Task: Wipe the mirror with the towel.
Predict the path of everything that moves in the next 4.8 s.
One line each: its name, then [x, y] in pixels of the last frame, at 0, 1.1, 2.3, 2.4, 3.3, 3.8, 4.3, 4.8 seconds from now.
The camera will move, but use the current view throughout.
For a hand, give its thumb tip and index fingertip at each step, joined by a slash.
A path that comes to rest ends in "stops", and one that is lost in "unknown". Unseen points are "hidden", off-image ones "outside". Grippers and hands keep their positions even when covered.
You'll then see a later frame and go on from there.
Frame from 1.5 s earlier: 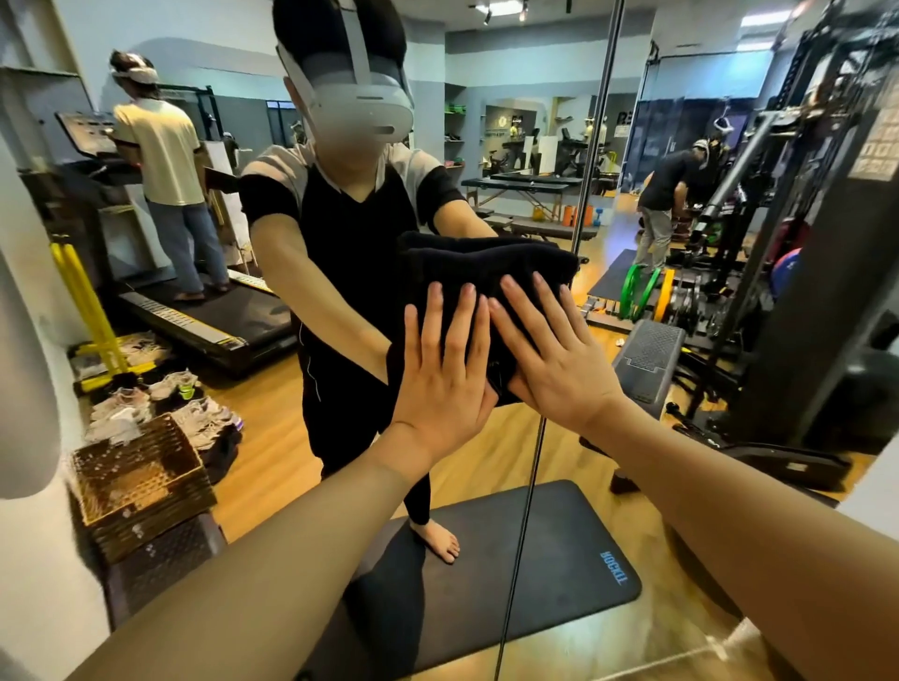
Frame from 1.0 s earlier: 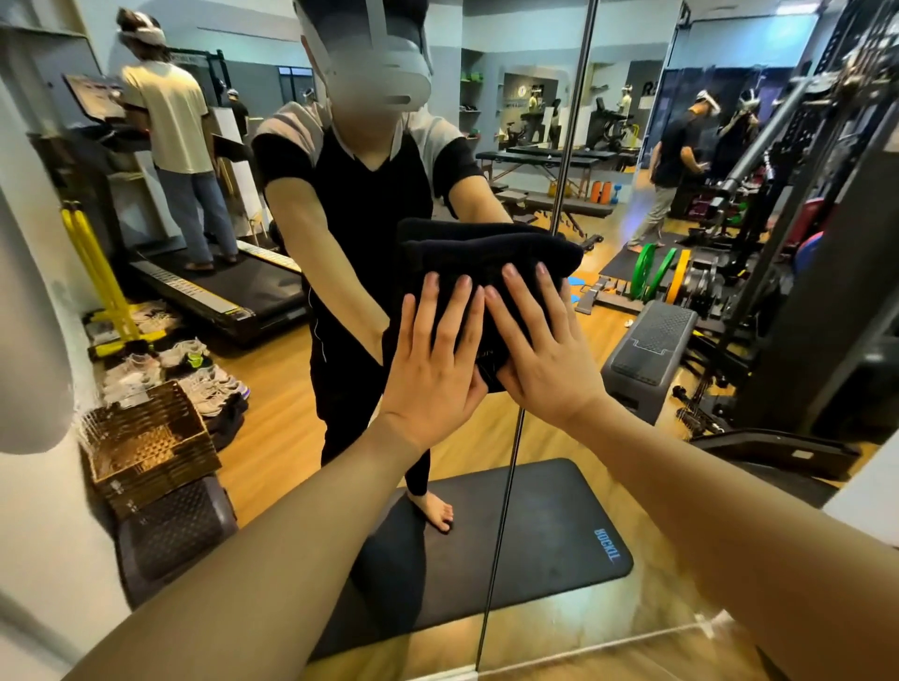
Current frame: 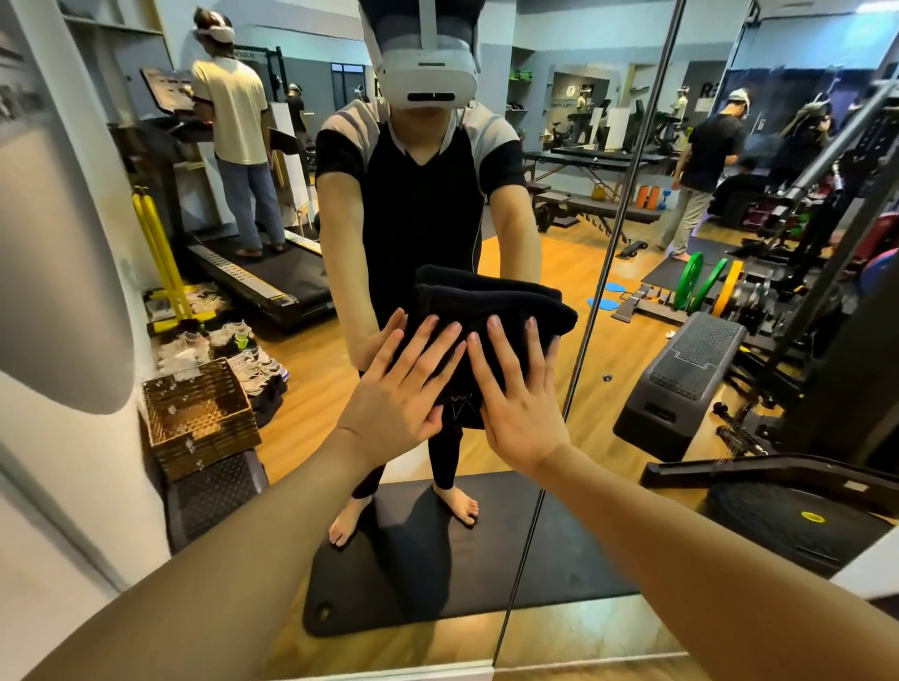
folded dark towel: [486, 348] [57, 341] [93, 148] [169, 220] [32, 414] [94, 458] [222, 481] [394, 478]
left hand: [435, 394]/[455, 336] outside [108, 239]/[45, 130] [163, 294]/[126, 201] outside [64, 501]/[51, 451] [215, 513]/[202, 466] [366, 502]/[378, 458]
right hand: [478, 389]/[480, 331] [51, 404]/outside [120, 218]/[79, 142] [178, 273]/[155, 208] [63, 471]/[1, 416] [126, 500]/[71, 458] [267, 505]/[224, 476] [443, 509]/[414, 468]

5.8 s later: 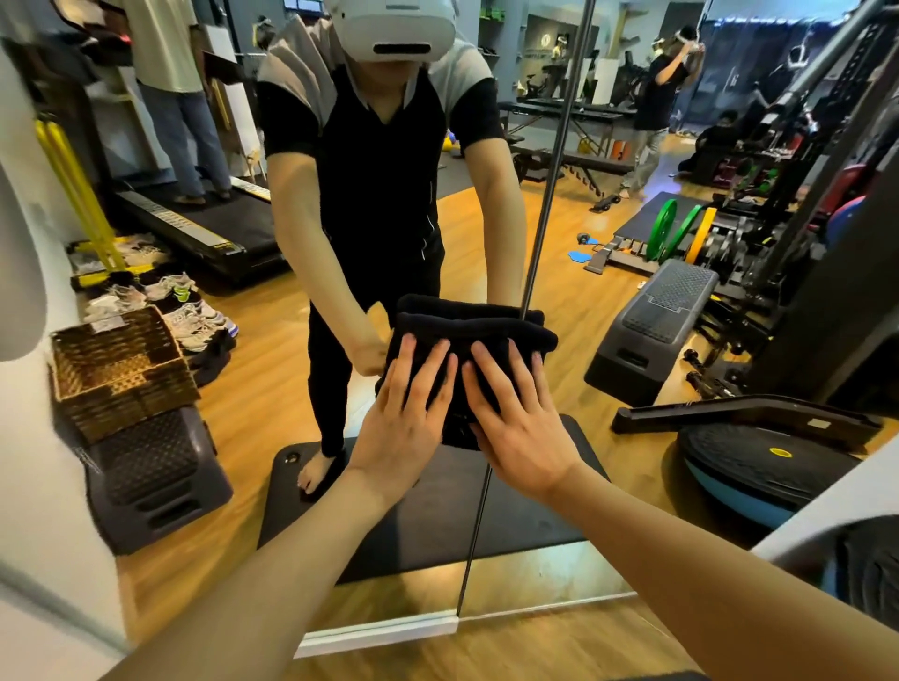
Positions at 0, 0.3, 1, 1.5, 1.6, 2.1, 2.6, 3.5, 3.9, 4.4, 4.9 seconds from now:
folded dark towel: [466, 375] [410, 378] [94, 424] outside outside outside [201, 475] [447, 455] [443, 479] [337, 499] [183, 508]
left hand: [431, 400]/[439, 349] [364, 407]/[370, 360] [59, 463]/[25, 413] outside outside [10, 514]/outside [216, 506]/[178, 468] [436, 483]/[438, 452] [409, 499]/[418, 474] [291, 520]/[302, 496] [137, 540]/[126, 509]
right hand: [478, 413]/[473, 359] [405, 420]/[401, 369] [94, 467]/[67, 419] outside outside [20, 517]/outside [227, 503]/[202, 474] [472, 478]/[460, 453] [445, 505]/[439, 477] [334, 526]/[327, 496] [193, 545]/[160, 517]

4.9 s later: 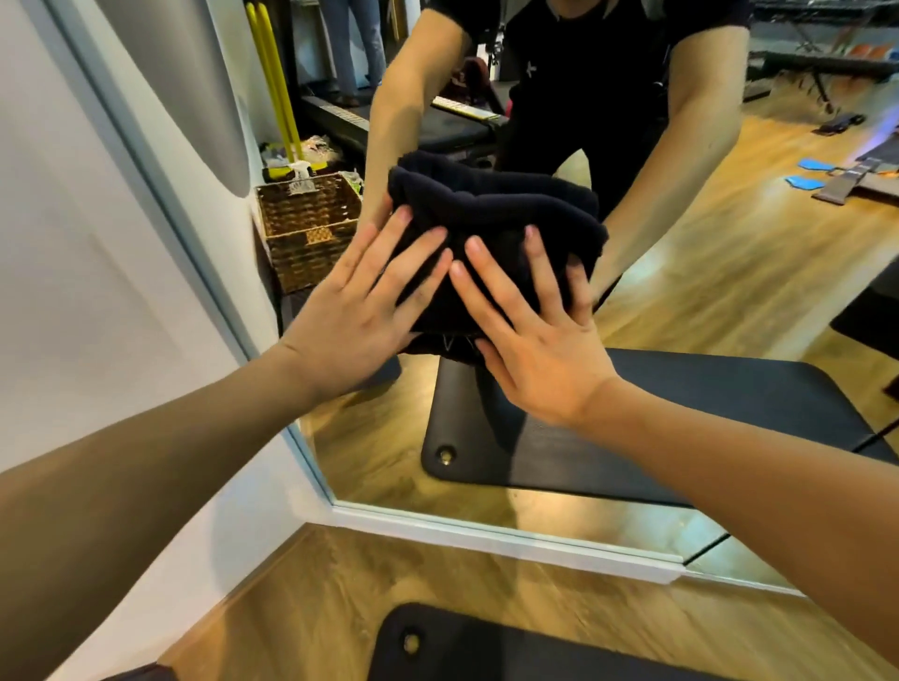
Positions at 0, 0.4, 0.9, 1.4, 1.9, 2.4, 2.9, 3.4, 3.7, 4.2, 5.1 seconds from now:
folded dark towel: [489, 261] [344, 262] [266, 287] [299, 338] [373, 352] [456, 366] [552, 384] [661, 400] [754, 418] [836, 435] [791, 464]
left hand: [415, 302]/[423, 236] [284, 294]/[277, 235] [216, 314]/[203, 270] [262, 367]/[258, 326] [337, 383]/[343, 338] [423, 391]/[431, 348] [505, 403]/[527, 365] [608, 405]/[645, 384] [697, 423]/[743, 403] [797, 441]/[831, 420] [737, 489]/[774, 450]
right hand: [483, 329]/[464, 260] [354, 328]/[309, 264] [290, 343]/[235, 298] [328, 386]/[283, 346] [411, 401]/[369, 358] [498, 407]/[463, 368] [585, 426]/[559, 388] [692, 439]/[671, 404] [792, 453]/[763, 422] [869, 474]/[831, 433] [757, 500]/[769, 465]

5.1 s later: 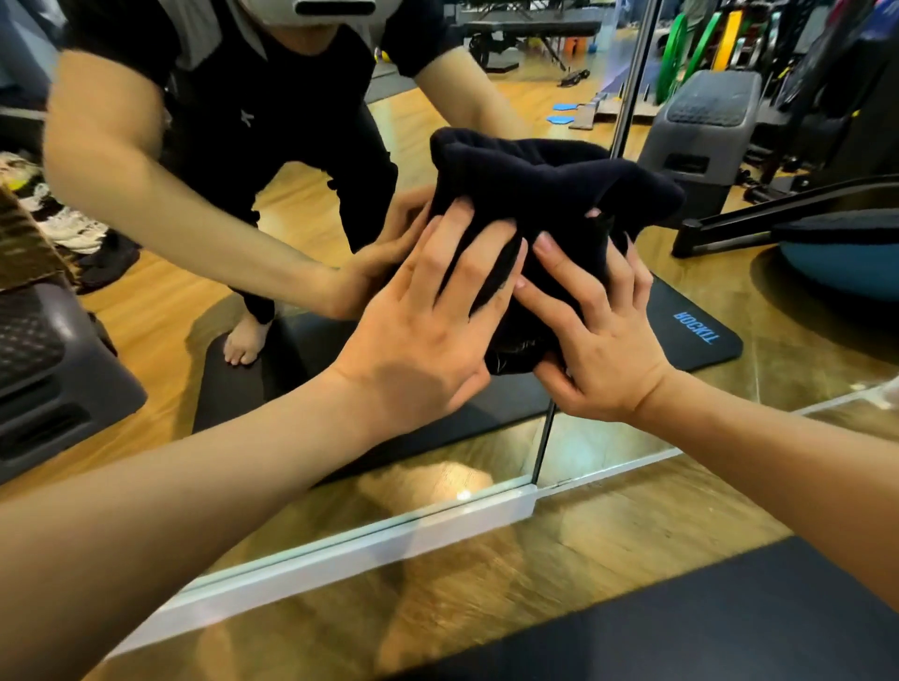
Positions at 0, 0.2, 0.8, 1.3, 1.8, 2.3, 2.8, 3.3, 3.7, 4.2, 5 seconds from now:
folded dark towel: [541, 246] [541, 247] [529, 285] [455, 310] [214, 324] outside outside outside outside outside outside
left hand: [483, 315]/[504, 224] [474, 326]/[503, 235] [470, 358]/[490, 259] [372, 380]/[394, 289] [119, 414]/[112, 307] outside outside outside outside outside outside
right hand: [536, 337]/[520, 266] [528, 338]/[516, 270] [533, 364]/[509, 291] [464, 374]/[424, 319] [257, 401]/[170, 347] outside outside outside outside outside [37, 541]/outside

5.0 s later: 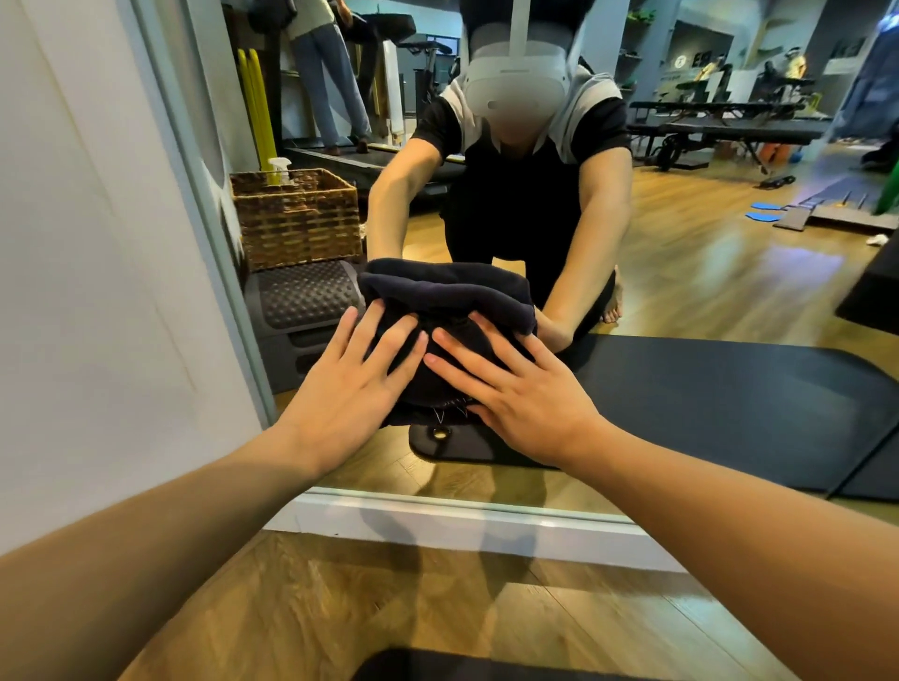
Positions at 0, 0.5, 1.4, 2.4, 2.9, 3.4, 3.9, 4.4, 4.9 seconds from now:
folded dark towel: [445, 347] [570, 363] [802, 408] [804, 468] [779, 486] [713, 482] [586, 470] [420, 460] [326, 457]
left hand: [386, 387]/[409, 325] [520, 388]/[550, 336] [782, 428]/[788, 391] [759, 498]/[781, 462] [732, 518]/[746, 480] [661, 504]/[684, 466] [520, 501]/[539, 459] [365, 488]/[378, 440] [291, 497]/[278, 446]
right hand: [470, 398]/[438, 346] [608, 414]/[581, 364] [855, 461]/[809, 408] [857, 553]/[802, 471] [864, 587]/[781, 491] [784, 579]/[710, 494] [631, 552]/[567, 485] [449, 541]/[393, 478] [354, 532]/[303, 474]

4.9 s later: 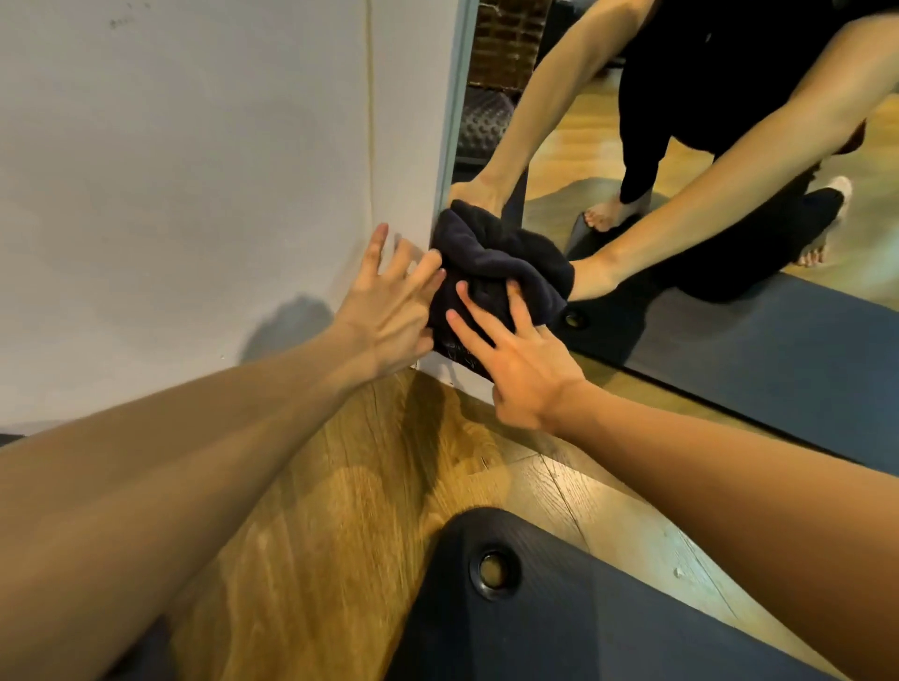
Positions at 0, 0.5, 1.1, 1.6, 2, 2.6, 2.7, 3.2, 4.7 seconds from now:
folded dark towel: [489, 292] [493, 291] [494, 308] [550, 351] [658, 403] outside outside outside hidden
left hand: [443, 322]/[439, 263] [420, 341]/[458, 276] [430, 357]/[469, 294] [501, 396]/[543, 336] [601, 436]/[664, 395] outside outside outside unknown
right hand: [494, 384]/[459, 303] [488, 369]/[458, 305] [493, 385]/[463, 327] [577, 425]/[544, 367] [693, 482]/[661, 425] outside outside outside unknown

